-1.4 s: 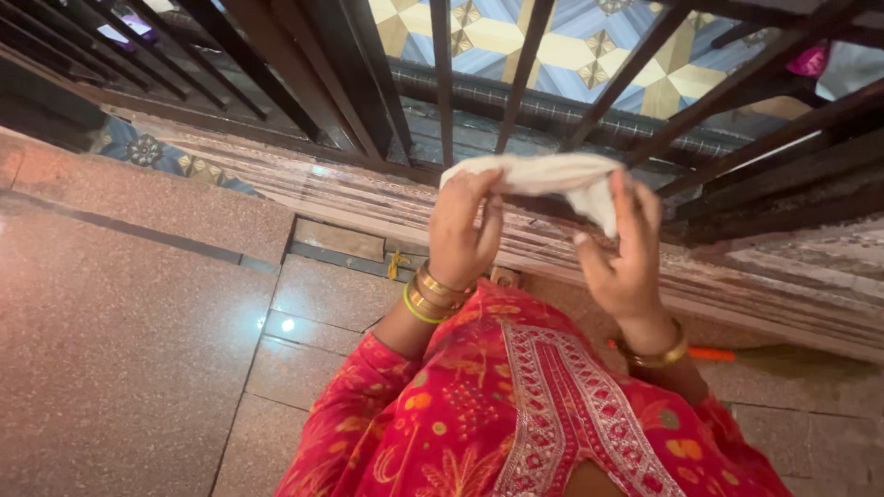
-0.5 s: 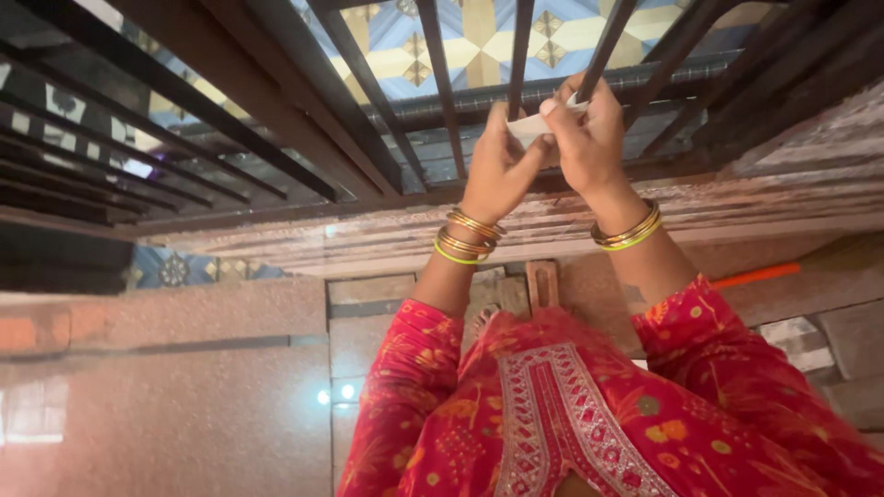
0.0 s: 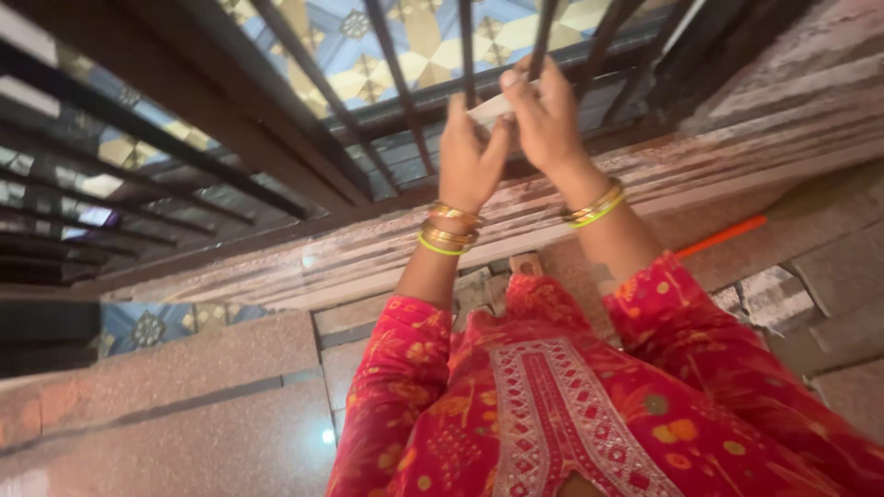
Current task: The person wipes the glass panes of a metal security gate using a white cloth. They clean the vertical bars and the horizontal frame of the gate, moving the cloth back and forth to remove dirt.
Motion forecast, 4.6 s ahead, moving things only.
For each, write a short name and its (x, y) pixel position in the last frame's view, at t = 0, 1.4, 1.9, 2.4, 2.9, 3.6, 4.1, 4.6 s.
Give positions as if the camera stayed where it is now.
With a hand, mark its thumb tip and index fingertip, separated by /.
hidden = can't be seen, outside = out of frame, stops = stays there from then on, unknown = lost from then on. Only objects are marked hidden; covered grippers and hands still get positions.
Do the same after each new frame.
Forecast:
white cloth: (495, 109) (540, 127) (502, 161) (624, 205) (603, 171) (600, 186) (571, 208) (576, 169)
left hand: (506, 118)/(484, 104) (537, 136)/(520, 121) (489, 177)/(472, 146) (598, 223)/(606, 185) (593, 233)/(599, 182) (602, 243)/(596, 205) (582, 256)/(577, 225) (581, 237)/(581, 199)
right hand: (509, 75)/(511, 74) (557, 139)/(569, 97) (561, 177)/(560, 155) (638, 223)/(634, 200) (621, 202)/(618, 168) (612, 180)/(619, 172) (591, 229)/(585, 215) (601, 224)/(595, 195)

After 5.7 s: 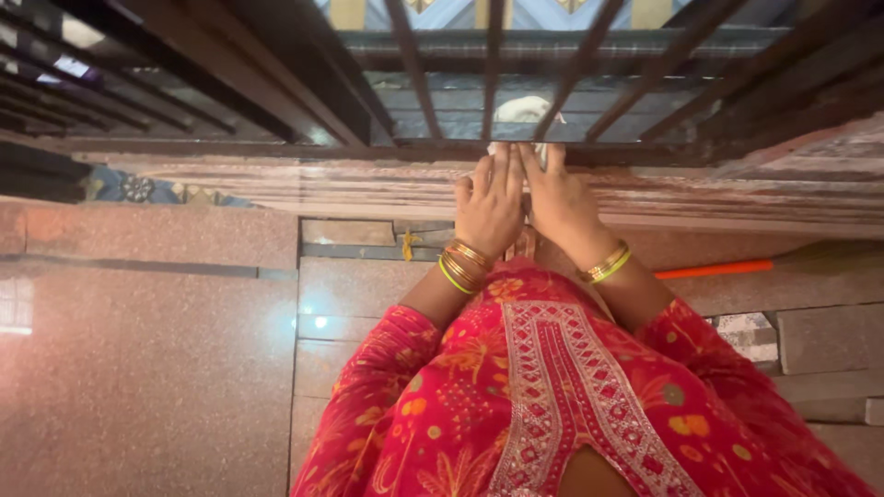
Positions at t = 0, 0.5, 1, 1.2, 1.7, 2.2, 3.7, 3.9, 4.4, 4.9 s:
white cloth: (525, 116) (452, 112) (473, 160) (511, 136) (499, 129) outside (648, 80) (605, 93) (639, 67) outside
left hand: (518, 191)/(512, 147) (464, 194)/(454, 178) (491, 222)/(482, 185) (502, 204)/(497, 185) (490, 167)/(482, 111) (486, 86)/outside (603, 198)/(591, 94) (598, 173)/(578, 92) (631, 137)/(613, 56) (762, 6)/outside
right hand: (533, 191)/(521, 141) (470, 182)/(455, 141) (494, 185)/(484, 162) (524, 184)/(526, 152) (500, 163)/(513, 113) (497, 92)/outside (622, 145)/(668, 88) (558, 161)/(618, 85) (616, 121)/(652, 58) outside

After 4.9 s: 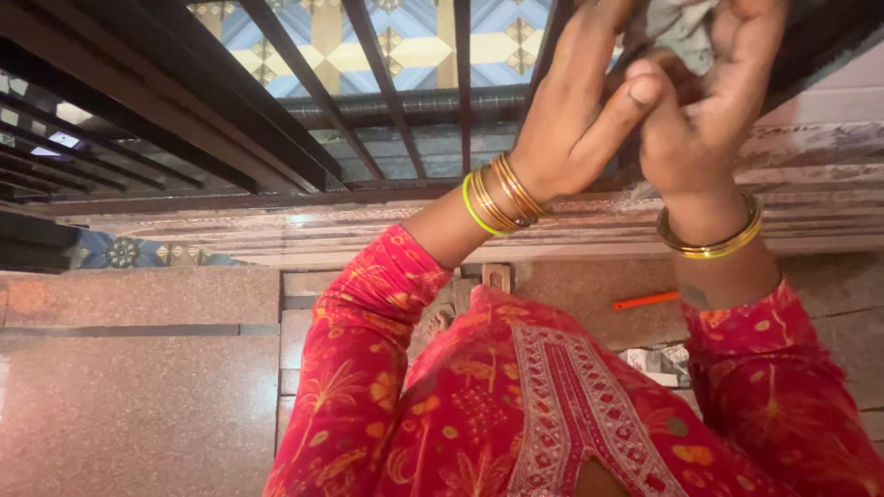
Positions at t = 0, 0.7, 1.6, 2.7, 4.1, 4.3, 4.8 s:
white cloth: (674, 28) (654, 17) (579, 154) (538, 152) outside outside (538, 104)
left hand: (651, 87)/outside (627, 74)/(614, 15) (603, 167)/(578, 119) (526, 224)/(526, 203) (578, 63)/outside (561, 4)/outside (564, 109)/(554, 83)
right hand: (644, 70)/outside (641, 25)/(637, 21) (558, 169)/(575, 142) (536, 161)/(542, 136) outside (560, 4)/outside (514, 133)/(513, 109)

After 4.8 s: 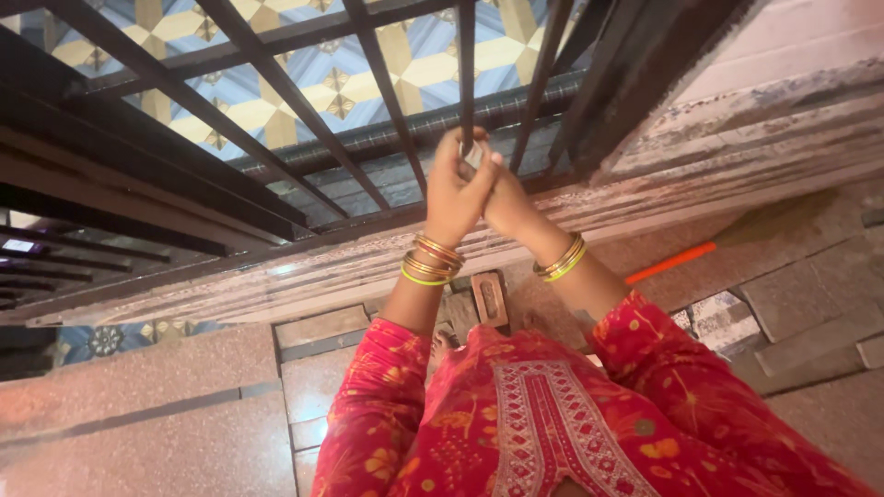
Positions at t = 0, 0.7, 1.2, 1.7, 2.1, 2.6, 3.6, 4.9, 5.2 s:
white cloth: (474, 152) (487, 176) (504, 184) (520, 182) (524, 193) (536, 216) (468, 221) hidden hidden
left hand: (497, 158)/(482, 134) (503, 204)/(454, 163) (527, 215)/(479, 169) (541, 219)/(490, 168) (531, 259)/(505, 208) (492, 322)/(488, 302) (478, 260)/(447, 208) (383, 155)/(379, 147) unknown
right hand: (458, 180)/(452, 156) (469, 215)/(468, 175) (486, 222)/(483, 184) (495, 221)/(501, 180) (518, 207)/(524, 181) (535, 229)/(543, 198) (471, 232)/(460, 215) unknown

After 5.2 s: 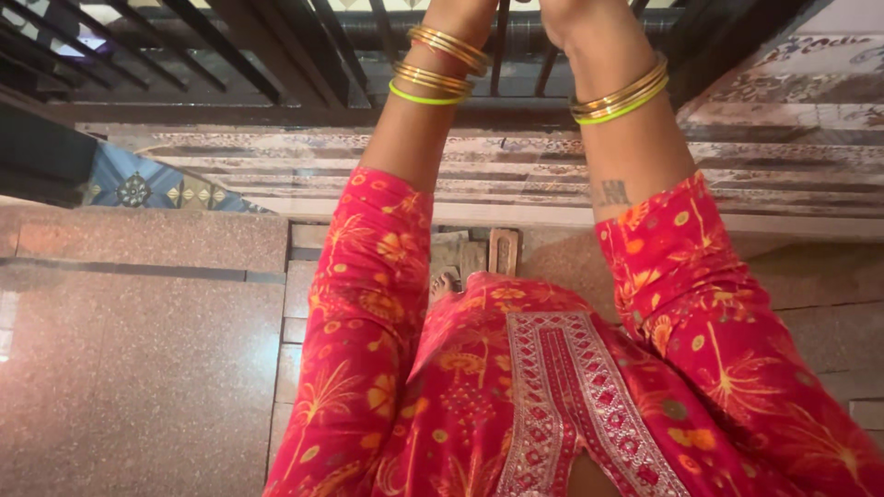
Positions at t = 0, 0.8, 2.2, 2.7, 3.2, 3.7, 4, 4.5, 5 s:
white cloth: hidden hidden (524, 157) (527, 35) outside (598, 32) (581, 57) (618, 97) (576, 178)

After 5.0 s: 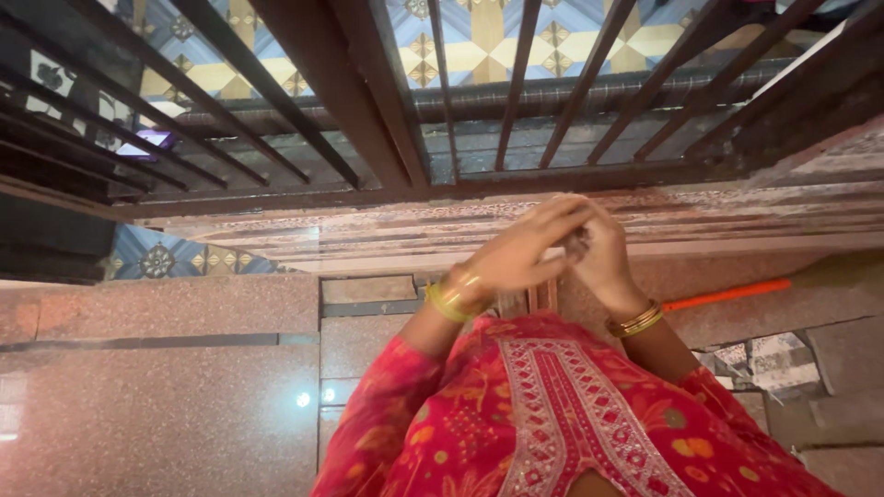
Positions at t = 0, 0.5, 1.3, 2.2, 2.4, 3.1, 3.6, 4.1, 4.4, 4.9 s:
white cloth: (573, 244) (612, 188) (521, 179) (537, 152) (553, 155) (536, 161) (534, 162) (554, 153) (561, 153) (572, 150)
left hand: (569, 253)/(581, 200) (487, 314)/(485, 279) (499, 272)/(501, 254) (501, 229)/(510, 180) (519, 225)/(528, 180) (495, 220)/(509, 189) (520, 222)/(513, 183) (528, 212)/(522, 162) (531, 208)/(521, 158) (530, 185)/(526, 149)
right hand: (564, 229)/(562, 208) (599, 209)/(638, 173) (496, 216)/(495, 176) (528, 216)/(519, 180) (541, 219)/(540, 180) (523, 242)/(522, 185) (534, 215)/(530, 186) (527, 228)/(534, 173) (532, 226)/(527, 167) (525, 219)/(523, 155)

